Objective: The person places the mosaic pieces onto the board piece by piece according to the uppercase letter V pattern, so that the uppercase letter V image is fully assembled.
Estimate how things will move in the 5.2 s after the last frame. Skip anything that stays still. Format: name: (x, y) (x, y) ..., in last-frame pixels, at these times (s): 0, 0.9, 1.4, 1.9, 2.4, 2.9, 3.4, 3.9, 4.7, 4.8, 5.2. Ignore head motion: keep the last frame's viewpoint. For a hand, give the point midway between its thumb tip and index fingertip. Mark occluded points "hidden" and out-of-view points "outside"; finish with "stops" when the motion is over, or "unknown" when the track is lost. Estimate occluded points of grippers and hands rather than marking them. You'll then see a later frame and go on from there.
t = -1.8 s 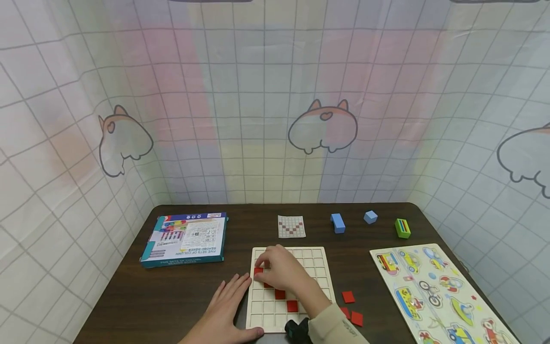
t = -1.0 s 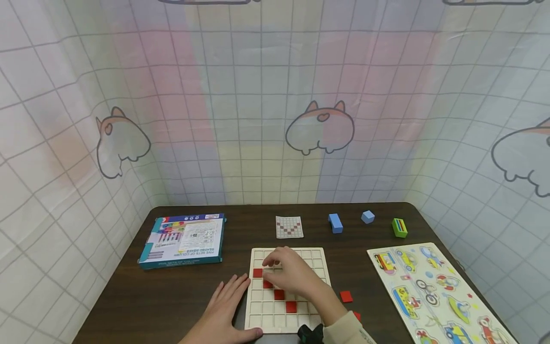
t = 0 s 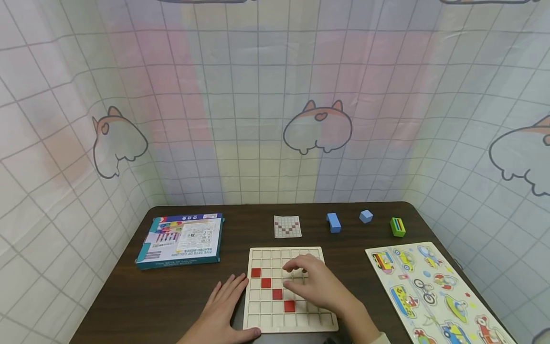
red square mosaic tile: (340, 311) (340, 311) (340, 311) (340, 311) (340, 311) (340, 311) (341, 309) (342, 299) (323, 286) (321, 286) (311, 289)
right hand: (283, 272) (305, 282) (317, 287) (325, 300) (331, 308) (333, 308) (334, 303) (334, 293) (317, 282) (315, 281) (307, 285)

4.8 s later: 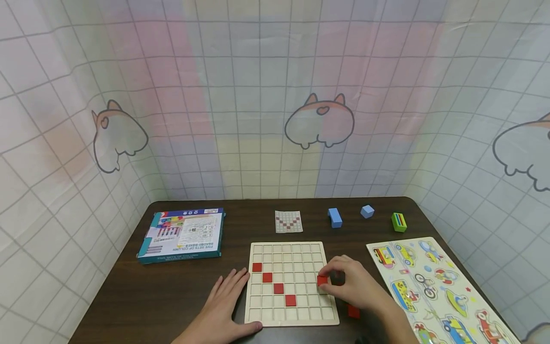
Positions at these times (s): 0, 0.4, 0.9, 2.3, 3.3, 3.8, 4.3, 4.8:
red square mosaic tile: (322, 281) (312, 284) (303, 287) stops
right hand: (316, 277) (308, 280) (298, 283) (305, 280) (326, 277) (334, 276) (335, 281) (336, 282)

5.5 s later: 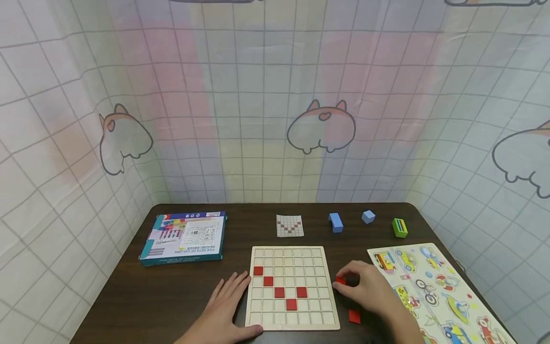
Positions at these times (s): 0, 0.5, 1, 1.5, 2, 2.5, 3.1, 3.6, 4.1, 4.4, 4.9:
red square mosaic tile: (341, 281) (333, 275) (322, 273) (313, 278) stops
right hand: (331, 276) (324, 270) (314, 269) (305, 275) (303, 277) (307, 276) (317, 280) (325, 286) (334, 292) (337, 299) (344, 309)

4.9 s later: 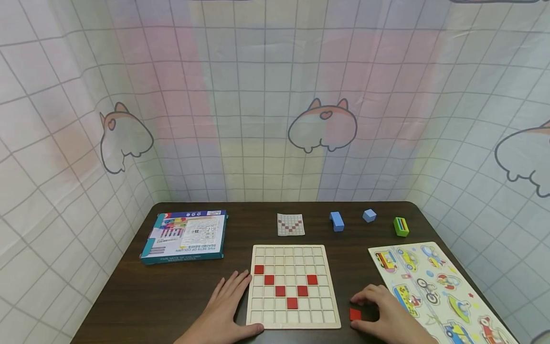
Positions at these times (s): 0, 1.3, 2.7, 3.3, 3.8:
red square mosaic tile: (355, 314) (354, 304) (332, 279) (321, 271) (319, 269)
right hand: (345, 308) (346, 299) (327, 275) (317, 267) (315, 265)

